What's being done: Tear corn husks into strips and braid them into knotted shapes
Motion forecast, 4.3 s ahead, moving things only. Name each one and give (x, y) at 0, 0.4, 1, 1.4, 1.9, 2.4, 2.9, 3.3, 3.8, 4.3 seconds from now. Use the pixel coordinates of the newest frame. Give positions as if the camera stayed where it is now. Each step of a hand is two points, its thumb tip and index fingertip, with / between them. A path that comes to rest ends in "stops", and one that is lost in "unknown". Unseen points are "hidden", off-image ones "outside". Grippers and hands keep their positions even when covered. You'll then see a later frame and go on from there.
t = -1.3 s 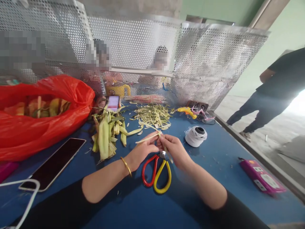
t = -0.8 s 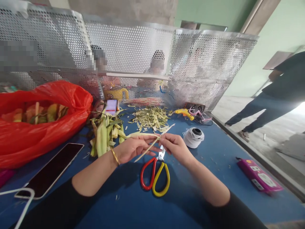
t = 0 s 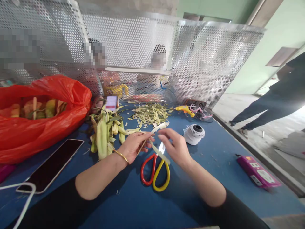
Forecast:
pale corn husk strip braid: (151, 134) (155, 141) (156, 154) (150, 140) (145, 135) (153, 139) (154, 141) (149, 134) (153, 140) (158, 141)
left hand: (154, 134)/(154, 136) (162, 140)/(158, 146) (165, 145)/(161, 158) (153, 134)/(156, 140) (145, 130)/(150, 131) (157, 135)/(157, 139) (156, 136)/(156, 140) (147, 132)/(152, 133) (156, 140)/(156, 143) (161, 144)/(158, 145)
right hand: (161, 135)/(158, 137) (162, 134)/(160, 129) (157, 139)/(160, 144) (154, 146)/(151, 149) (151, 150)/(151, 154) (147, 153)/(147, 157) (157, 138)/(156, 141) (156, 140)/(154, 137) (158, 139)/(154, 142) (158, 138)/(164, 147)

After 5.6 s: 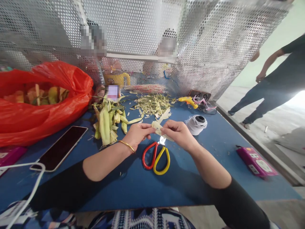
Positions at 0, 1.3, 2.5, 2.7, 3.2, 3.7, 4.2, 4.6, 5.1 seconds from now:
pale corn husk strip braid: (157, 127) (158, 131) (161, 140) (162, 141) (158, 136) (152, 132) (153, 127) (151, 128) (151, 126)
left hand: (159, 130)/(157, 129) (163, 133)/(159, 133) (162, 145)/(164, 147) (168, 147)/(162, 150) (163, 138)/(159, 142) (162, 132)/(155, 135) (162, 131)/(156, 132) (161, 125)/(153, 129) (156, 118)/(153, 126)
right hand: (161, 129)/(164, 136) (161, 132)/(168, 138) (164, 122)/(167, 128) (162, 124)/(165, 130) (160, 125)/(163, 132) (155, 133)/(154, 133) (152, 139)/(152, 143) (147, 147)/(150, 151) (156, 128)/(159, 131)

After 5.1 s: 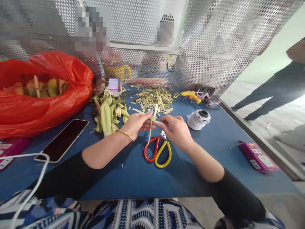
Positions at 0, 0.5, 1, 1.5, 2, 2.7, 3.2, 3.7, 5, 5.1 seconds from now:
pale corn husk strip braid: (153, 120) (154, 121) (157, 128) (160, 132) (159, 134) (159, 131) (160, 132) (156, 116) (159, 126) (160, 129)
left hand: (158, 112)/(155, 120) (158, 121)/(156, 123) (161, 127)/(157, 131) (168, 134)/(160, 141) (165, 130)/(160, 136) (164, 126)/(161, 135) (166, 136)/(161, 141) (162, 119)/(159, 118) (163, 129)/(161, 133) (165, 132)/(160, 136)
right hand: (157, 122)/(161, 125) (160, 125)/(164, 132) (162, 122)/(167, 130) (157, 123)/(162, 129) (161, 121)/(162, 127) (162, 118)/(162, 127) (157, 124)/(160, 128) (154, 126)/(157, 131) (170, 113)/(173, 109) (164, 116)/(163, 117)

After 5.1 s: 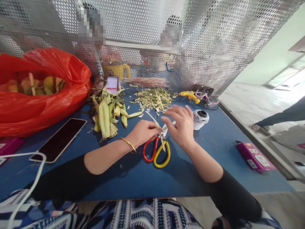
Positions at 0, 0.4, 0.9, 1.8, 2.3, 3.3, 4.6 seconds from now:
pale corn husk strip braid: (160, 129) (160, 131) (157, 123) (154, 116) (153, 118) (164, 114) (155, 118)
left hand: (164, 131)/(160, 136) (166, 137)/(160, 142) (161, 119)/(160, 126) (161, 117)/(158, 118) (163, 123)/(157, 122) (145, 121)/(159, 112) (158, 117)/(161, 117)
right hand: (163, 116)/(163, 117) (159, 122)/(161, 126) (169, 112)/(169, 119) (158, 126)/(149, 127) (155, 132)/(154, 137) (172, 118)/(169, 122) (157, 121)/(156, 126)

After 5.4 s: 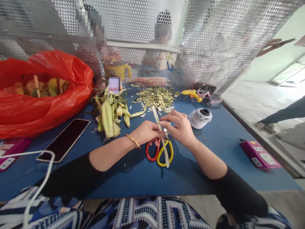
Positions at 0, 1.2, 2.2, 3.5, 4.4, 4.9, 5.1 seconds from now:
pale corn husk strip braid: (161, 130) (155, 120) (158, 121) (161, 123) (153, 117) (157, 119) (158, 119)
left hand: (168, 134)/(165, 140) (161, 123)/(160, 123) (161, 124)/(161, 120) (163, 130)/(162, 132) (160, 120)/(156, 118) (162, 122)/(158, 122) (164, 122)/(160, 123)
right hand: (160, 121)/(160, 122) (156, 128)/(152, 129) (161, 121)/(164, 124) (163, 122)/(167, 126) (155, 124)/(159, 133) (167, 116)/(168, 120) (165, 118)/(166, 121)

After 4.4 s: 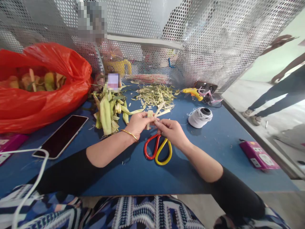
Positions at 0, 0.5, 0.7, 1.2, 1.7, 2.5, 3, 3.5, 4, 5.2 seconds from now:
pale corn husk strip braid: (152, 115) (156, 117) (157, 117) (158, 118) (158, 121) (165, 136) (164, 137) (158, 125) (154, 121) (153, 119)
left hand: (159, 118)/(156, 116) (161, 120)/(158, 120) (163, 120)/(159, 121) (159, 121)/(158, 122) (160, 125)/(160, 125) (166, 143)/(163, 146) (171, 143)/(164, 149) (165, 129)/(160, 133) (159, 122)/(156, 127) (163, 121)/(157, 122)
right hand: (155, 122)/(158, 131) (167, 115)/(168, 118) (164, 116)/(166, 119) (163, 120)/(164, 124) (162, 121)/(163, 124) (164, 115)/(166, 122) (160, 119)/(163, 125) (162, 122)/(163, 126) (157, 128)/(153, 130) (158, 122)/(163, 129)

